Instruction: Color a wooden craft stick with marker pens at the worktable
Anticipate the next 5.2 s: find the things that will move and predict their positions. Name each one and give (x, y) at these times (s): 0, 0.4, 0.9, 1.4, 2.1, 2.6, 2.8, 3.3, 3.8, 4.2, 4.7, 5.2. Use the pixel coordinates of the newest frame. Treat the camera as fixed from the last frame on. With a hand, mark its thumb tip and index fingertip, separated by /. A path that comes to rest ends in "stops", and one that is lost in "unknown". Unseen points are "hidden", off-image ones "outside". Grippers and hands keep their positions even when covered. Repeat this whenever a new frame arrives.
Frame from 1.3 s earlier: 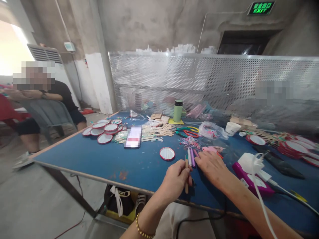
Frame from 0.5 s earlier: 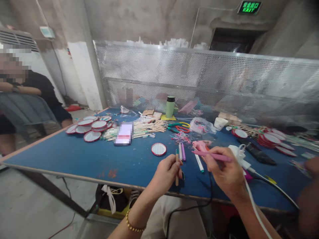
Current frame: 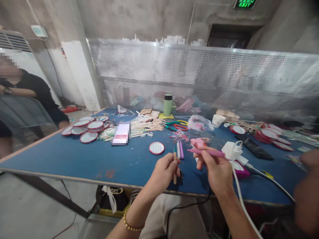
pink marker pen: (206, 153) (189, 153) (188, 151) stops
white marker pen with pale lilac end: (178, 150) (178, 150) (178, 150) (185, 154) (203, 162) (198, 165) stops
right hand: (202, 149)/(196, 149) (190, 149)/(187, 150) (182, 147)/(182, 151) (180, 144)/(179, 147) (190, 153)/(188, 155) (187, 155)/(184, 158) stops

